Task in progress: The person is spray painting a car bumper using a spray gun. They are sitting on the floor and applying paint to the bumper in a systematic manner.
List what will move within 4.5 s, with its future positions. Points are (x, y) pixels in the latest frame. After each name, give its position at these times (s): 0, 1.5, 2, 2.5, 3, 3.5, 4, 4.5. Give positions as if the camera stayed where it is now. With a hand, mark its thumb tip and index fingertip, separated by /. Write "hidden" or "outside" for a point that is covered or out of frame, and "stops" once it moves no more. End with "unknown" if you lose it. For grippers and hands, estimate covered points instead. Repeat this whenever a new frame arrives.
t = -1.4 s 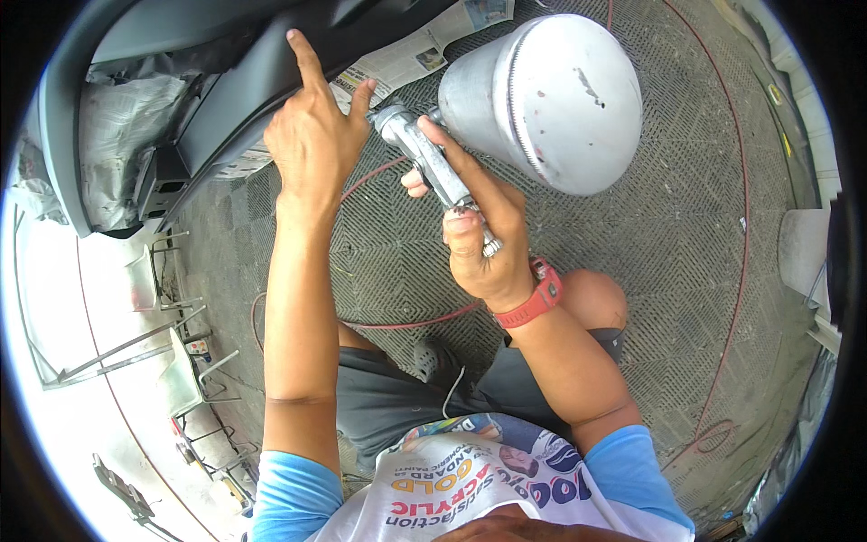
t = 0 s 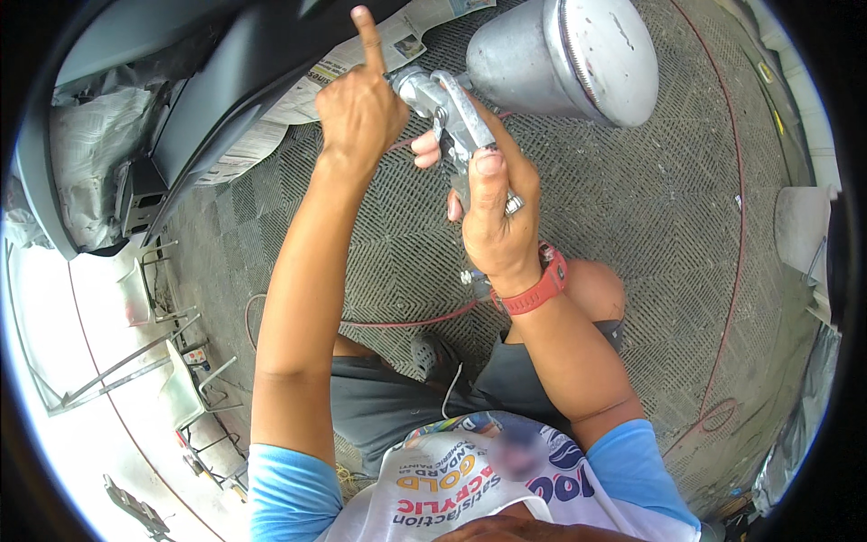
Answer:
silver spray gun with paint cup: (463, 114) (413, 141) (263, 231) (140, 223) (131, 215) (129, 239) (130, 276) (190, 234)
left hand: (407, 86)/(350, 15) (392, 212)/(375, 173) (384, 277)/(393, 272) (265, 245)/(281, 231) (236, 235)/(257, 219) (273, 266)/(283, 245) (312, 286)/(306, 277) (308, 295)/(302, 286)
right hand: (470, 146)/(449, 86) (428, 152)/(401, 116) (264, 255)/(260, 204) (126, 243)/(158, 212) (102, 227)/(145, 198) (111, 258)/(139, 219) (126, 298)/(129, 263) (197, 263)/(193, 225)

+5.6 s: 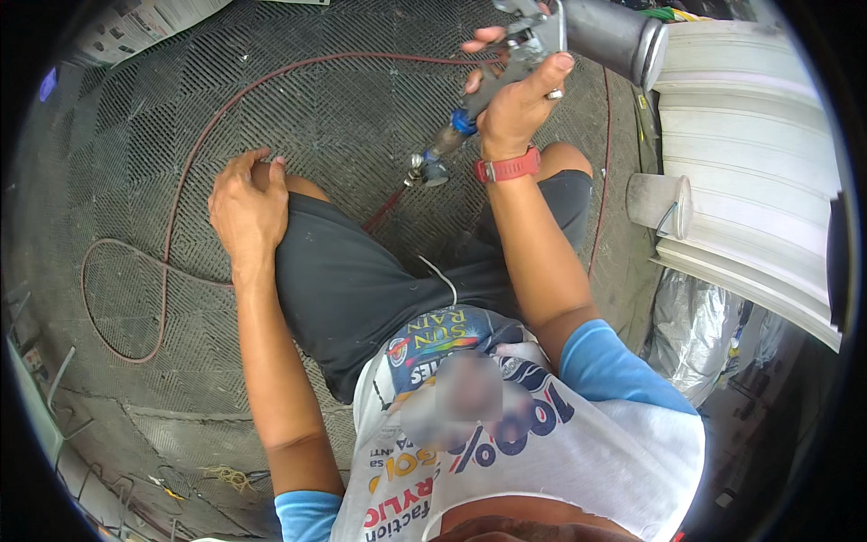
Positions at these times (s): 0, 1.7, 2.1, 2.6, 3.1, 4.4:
silver spray gun with paint cup: (534, 43) (510, 38) (508, 25) (515, 32) (531, 37) (526, 14)
left hand: (276, 160)/(261, 153) (415, 274)/(414, 213) (367, 257)/(356, 215) (359, 254)/(345, 219) (399, 209)/(402, 175) (443, 219)/(378, 202)
right hand: (578, 56)/(531, 7) (527, 52)/(505, 21) (530, 32)/(502, 9) (537, 44)/(526, 14) (560, 45)/(521, 12) (542, 25)/(500, 8)

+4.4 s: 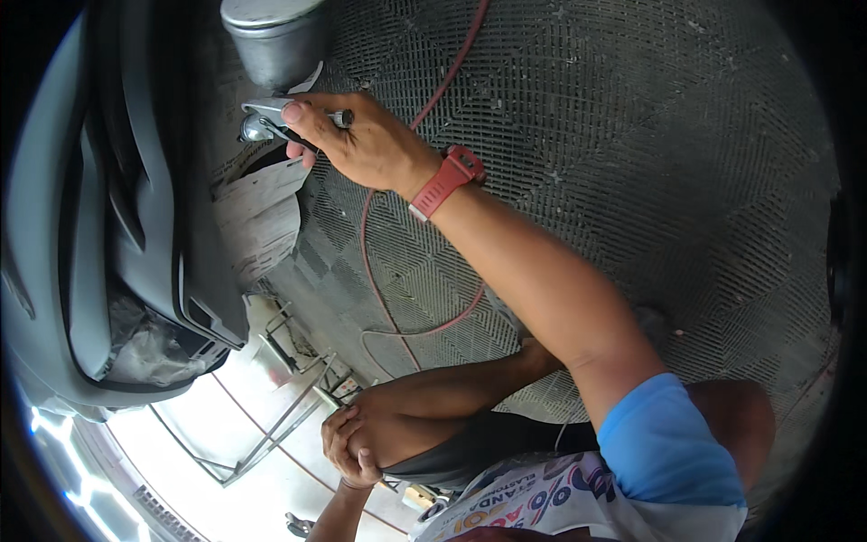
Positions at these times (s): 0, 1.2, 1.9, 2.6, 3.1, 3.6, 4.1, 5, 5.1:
silver spray gun with paint cup: (278, 106) outside (252, 24) outside outside outside outside hidden hidden
left hand: (368, 445)/(361, 418) (352, 423)/(347, 402) (351, 420)/(344, 398) (354, 421)/(349, 398) (361, 350)/(349, 324) (354, 241)/(353, 231) (329, 367)/(340, 353) (358, 432)/(363, 423) (354, 423)/(360, 414)
right hand: (278, 111)/(282, 135) outside/(258, 8) (259, 18)/(250, 39) unknown

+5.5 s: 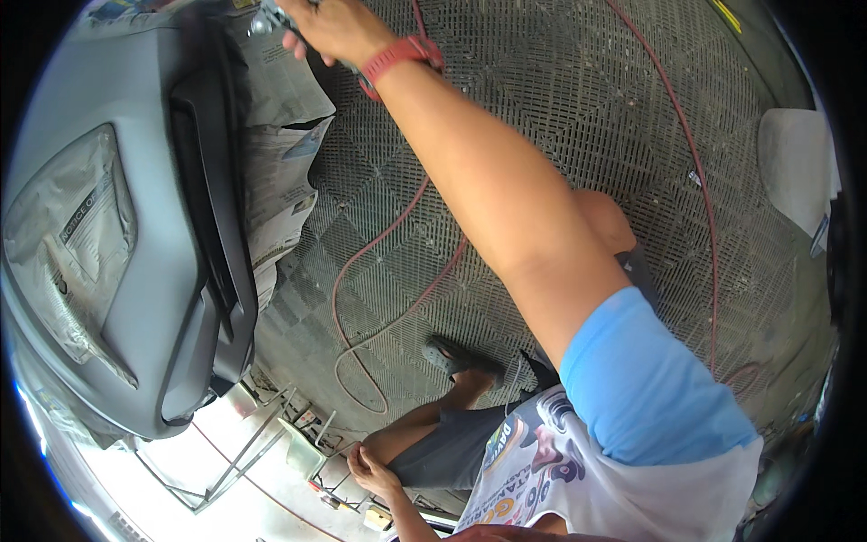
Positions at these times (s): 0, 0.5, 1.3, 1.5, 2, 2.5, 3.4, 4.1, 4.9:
silver spray gun with paint cup: (275, 14) (300, 46) (370, 141) (212, 157) (338, 164) (246, 352) (294, 340) (239, 353) (221, 447)
left hand: (360, 449)/(358, 446) (381, 447)/(373, 437) (390, 372)/(373, 365) (390, 372)/(373, 365) (391, 379)/(374, 374) (396, 364)/(378, 358) (391, 365)/(376, 360) stops
right hand: outside/(277, 21) outside (162, 82)/(186, 66) (159, 137)/(189, 126) (147, 130)/(186, 108) (239, 377)/(252, 333) (306, 355)/(284, 331) (224, 373)/(236, 332) (196, 470)/(196, 427)

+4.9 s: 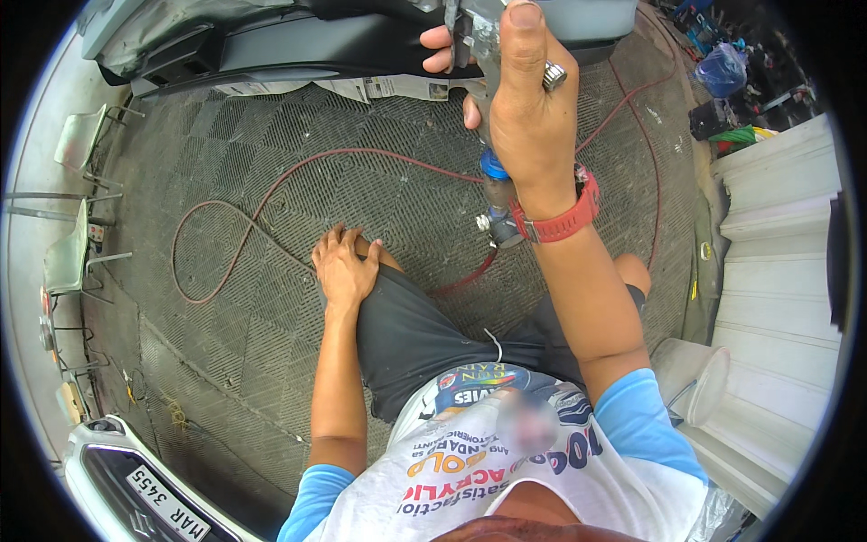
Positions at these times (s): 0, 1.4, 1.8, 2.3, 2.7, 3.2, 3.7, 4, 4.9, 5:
silver spray gun with paint cup: (482, 38) (592, 76) (546, 29) (502, 34) (528, 113) (506, 122) (565, 155) (636, 122) (642, 109) (629, 99)
right hand: outside (619, 63)/(566, 69) outside/(515, 16) (542, 2)/(468, 22) (543, 128)/(502, 107) (516, 141)/(484, 116) (580, 167)/(542, 149) (658, 118)/(623, 111) (671, 83)/(647, 77) (649, 86)/(621, 88)

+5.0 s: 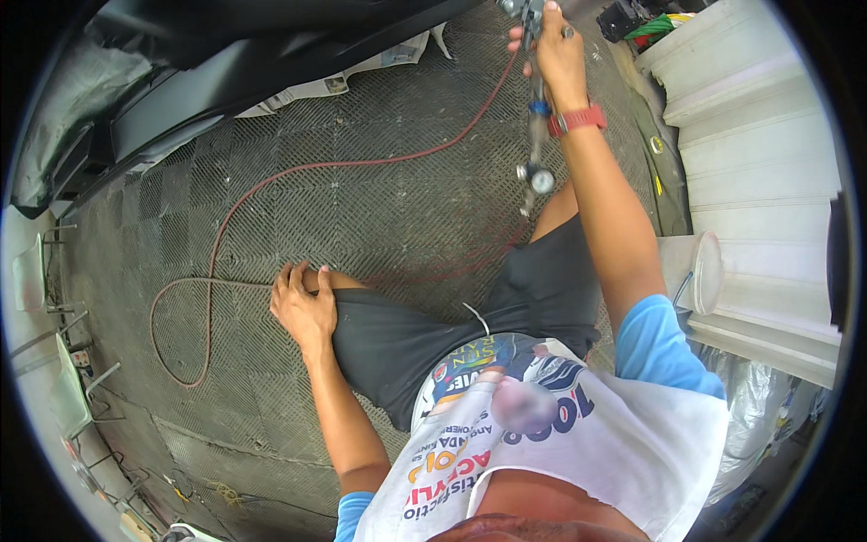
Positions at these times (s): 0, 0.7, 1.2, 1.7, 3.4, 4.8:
silver spray gun with paint cup: (532, 24) (436, 58) (455, 60) (548, 73) (574, 29) outside
left hand: (322, 271)/(302, 264) (360, 244)/(346, 233) (359, 242)/(342, 234) (401, 252)/(380, 244) (561, 196)/(541, 183) (522, 224)/(493, 222)
right hand: (550, 4)/(521, 16) (450, 47)/(422, 67) (477, 43)/(432, 63) (562, 81)/(526, 78) outside outside

